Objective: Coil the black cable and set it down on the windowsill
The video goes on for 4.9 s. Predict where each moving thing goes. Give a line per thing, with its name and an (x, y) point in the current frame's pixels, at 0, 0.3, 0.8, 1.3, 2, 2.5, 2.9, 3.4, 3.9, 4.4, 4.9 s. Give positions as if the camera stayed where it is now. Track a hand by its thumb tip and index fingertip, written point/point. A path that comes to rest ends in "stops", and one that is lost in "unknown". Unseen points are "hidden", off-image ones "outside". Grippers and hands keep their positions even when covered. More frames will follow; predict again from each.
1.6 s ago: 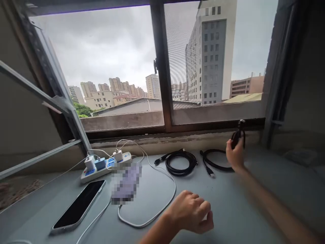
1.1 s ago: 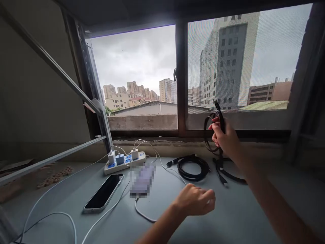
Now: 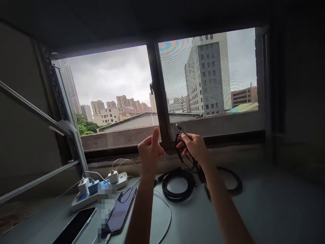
black HDMI cable: (188, 150) (178, 152) (176, 154) (170, 155) (160, 145) (160, 148) (160, 144) (159, 143) (163, 152) (165, 154) (162, 152)
left hand: (160, 127)/(158, 150) (162, 134)/(164, 149) (167, 139)/(162, 147) (168, 137)/(169, 145) (126, 135)/(132, 139) (122, 134)/(129, 136) (119, 132)/(126, 133) (117, 131)/(124, 134) (138, 141)/(128, 157) (150, 149)/(149, 153) (124, 136)/(129, 139)
right hand: (181, 134)/(178, 140) (178, 132)/(177, 143) (174, 136)/(173, 143) (170, 139)/(169, 145) (179, 139)/(182, 140) (180, 135)/(185, 136) (187, 128)/(183, 131) (179, 134)/(175, 135) (176, 137)/(174, 127) (176, 133)/(170, 127) (180, 137)/(184, 127)

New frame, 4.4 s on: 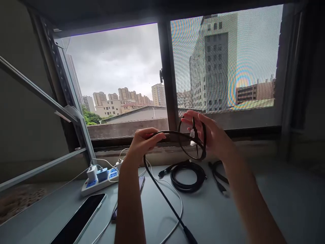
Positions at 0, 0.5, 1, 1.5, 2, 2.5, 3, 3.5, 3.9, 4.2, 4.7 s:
black HDMI cable: (183, 141) (177, 140) (179, 144) (185, 142) (186, 143) (186, 143) (188, 131) (185, 143) (188, 151) (189, 149) (187, 136)
left hand: (168, 134)/(164, 139) (140, 118)/(143, 124) (139, 117)/(142, 123) (186, 139)/(180, 145) (178, 134)/(171, 146) (186, 129)/(181, 134) (178, 126)/(166, 117) (169, 126)/(164, 140) (176, 130)/(176, 141) (177, 129)/(176, 138) (171, 124)/(165, 138)
right hand: (196, 118)/(187, 113) (196, 124)/(198, 115) (201, 122)/(200, 117) (198, 116)/(192, 112) (215, 112)/(210, 112) (185, 137)/(183, 130) (205, 122)/(208, 119) (192, 126)/(192, 121) (180, 137)/(175, 127) (184, 129)/(181, 123) (189, 122)/(189, 118)

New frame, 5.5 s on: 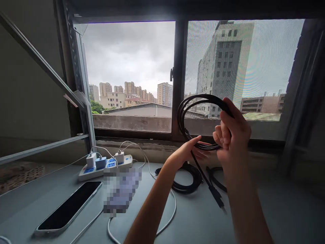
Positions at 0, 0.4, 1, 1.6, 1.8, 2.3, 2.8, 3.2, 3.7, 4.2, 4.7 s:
black HDMI cable: (202, 126) (195, 123) (187, 137) (190, 140) (190, 140) (190, 141) (190, 143) (191, 146) (188, 149) (187, 149) (192, 149)
left hand: (202, 137)/(211, 149) (180, 126)/(183, 123) (174, 128)/(176, 128) (172, 113)/(180, 131) (173, 117)/(173, 133) (175, 115)/(181, 113) (187, 119)/(184, 129) (187, 120)/(184, 134) (184, 120)/(175, 138) (179, 118)/(168, 139) (179, 118)/(174, 139)
right hand: (218, 112)/(220, 101) (210, 120)/(210, 114) (193, 124)/(196, 110) (200, 121)/(197, 115) (200, 121)/(197, 116) (200, 122)/(200, 114) (197, 122)/(194, 117) (197, 123)/(198, 129) (194, 120)/(191, 132) (183, 132)/(184, 119) (188, 129)/(188, 116)

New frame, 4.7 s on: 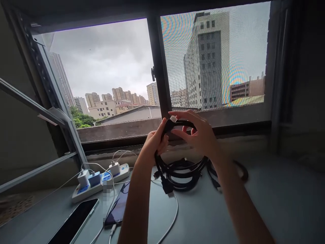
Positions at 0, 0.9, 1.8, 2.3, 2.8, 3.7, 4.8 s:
black HDMI cable: (181, 149) (195, 138) (181, 147) (179, 147) (181, 142) (182, 141) (178, 140)
left hand: (164, 120)/(162, 142) (182, 130)/(175, 146) (172, 138)/(170, 148) (166, 137)/(165, 148) (167, 136)/(167, 144) (170, 134)/(169, 148) (165, 132)/(163, 138)
right hand: (173, 131)/(170, 117) (200, 113)/(205, 111) (188, 137)/(189, 134) (181, 134)/(183, 125) (186, 123)/(186, 119) (183, 125)/(184, 119) (187, 130)/(189, 131)

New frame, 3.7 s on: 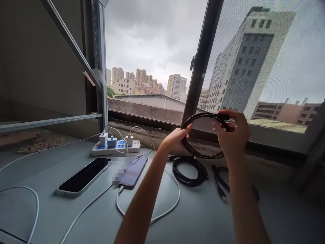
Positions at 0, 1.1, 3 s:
black HDMI cable: (205, 136) (198, 133) (187, 164)
left hand: (192, 125)/(188, 138) (189, 121)/(185, 126) (177, 157)/(175, 155)
right hand: (216, 119)/(219, 114) (210, 128)/(212, 129) unknown

